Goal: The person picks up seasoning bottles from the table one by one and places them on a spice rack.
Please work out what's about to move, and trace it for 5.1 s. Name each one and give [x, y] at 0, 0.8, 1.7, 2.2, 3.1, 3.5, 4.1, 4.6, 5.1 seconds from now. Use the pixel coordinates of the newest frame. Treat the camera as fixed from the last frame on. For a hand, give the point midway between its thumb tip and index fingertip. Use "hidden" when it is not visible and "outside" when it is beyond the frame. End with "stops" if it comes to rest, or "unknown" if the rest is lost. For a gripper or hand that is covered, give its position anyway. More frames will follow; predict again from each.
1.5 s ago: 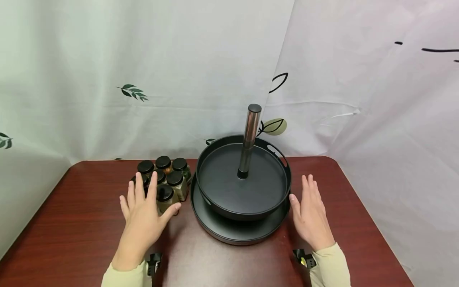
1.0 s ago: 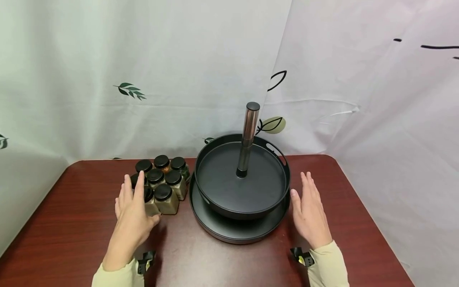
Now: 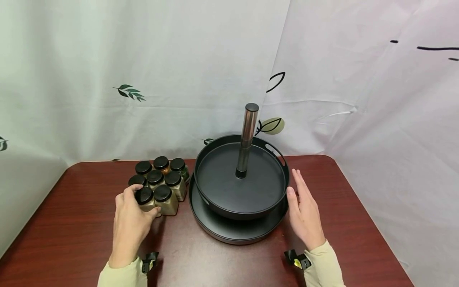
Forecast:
black-lidded jar of cream powder: [147, 201] [146, 204] [146, 205] [145, 205] [139, 201] [134, 197] [133, 194] [134, 184] [141, 168]
left hand: [141, 200] [138, 203] [140, 205] [138, 203] [129, 199] [127, 195] [124, 189] [125, 179] [134, 165]

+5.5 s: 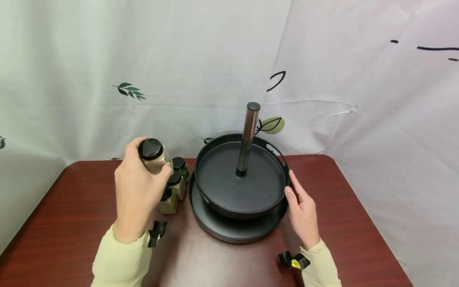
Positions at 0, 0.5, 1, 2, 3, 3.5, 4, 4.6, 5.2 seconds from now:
black-lidded jar of cream powder: [155, 156] [174, 147] [198, 143] [209, 148] [209, 150] [207, 152] [211, 149] stops
left hand: [149, 152] [168, 142] [193, 140] [204, 144] [203, 145] [203, 144] [187, 141] [152, 151] [135, 165]

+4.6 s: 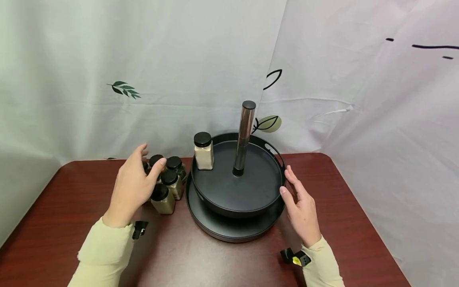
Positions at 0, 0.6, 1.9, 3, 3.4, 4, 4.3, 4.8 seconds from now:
black-lidded jar of white powder: [135, 188] [135, 188] [137, 187] [135, 190] [135, 191] [127, 185] [125, 180] [124, 172]
left hand: [148, 151] [130, 165] [131, 189] [127, 191] [128, 192] [119, 185] [116, 178] [112, 169]

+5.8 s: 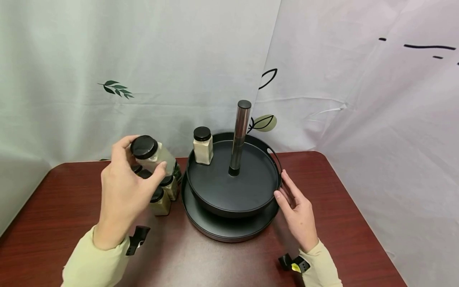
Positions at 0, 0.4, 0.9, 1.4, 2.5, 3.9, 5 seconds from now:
black-lidded jar of white powder: [152, 155] [171, 153] [190, 158] [195, 159] [197, 161] [198, 156] [198, 156]
left hand: [142, 152] [163, 149] [184, 155] [190, 156] [193, 157] [169, 159] [133, 177]

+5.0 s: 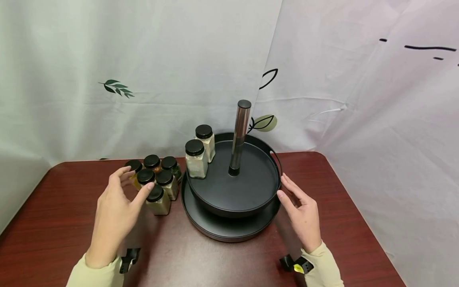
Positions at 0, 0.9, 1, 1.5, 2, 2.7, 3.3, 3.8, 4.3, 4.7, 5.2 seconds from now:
black-lidded jar of tan powder: [158, 200] [158, 200] [158, 200] [158, 200] [158, 200] [158, 201] [156, 201] [155, 201] [152, 201] [151, 199] [149, 194]
left hand: [133, 176] [144, 194] [145, 196] [148, 200] [149, 200] [150, 200] [150, 200] [147, 199] [146, 199] [146, 197] [147, 192]

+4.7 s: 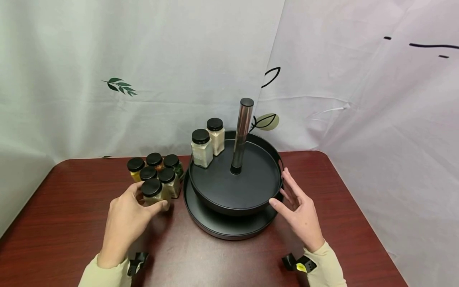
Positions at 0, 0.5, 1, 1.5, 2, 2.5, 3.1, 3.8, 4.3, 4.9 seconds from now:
black-lidded jar of tan powder: [156, 195] [154, 189] [157, 181] [161, 172] [166, 164] [173, 158] [182, 154] [193, 156] [197, 159] [199, 162]
left hand: [149, 195] [150, 189] [151, 181] [157, 172] [163, 164] [169, 158] [179, 154] [190, 156] [194, 158] [194, 160]

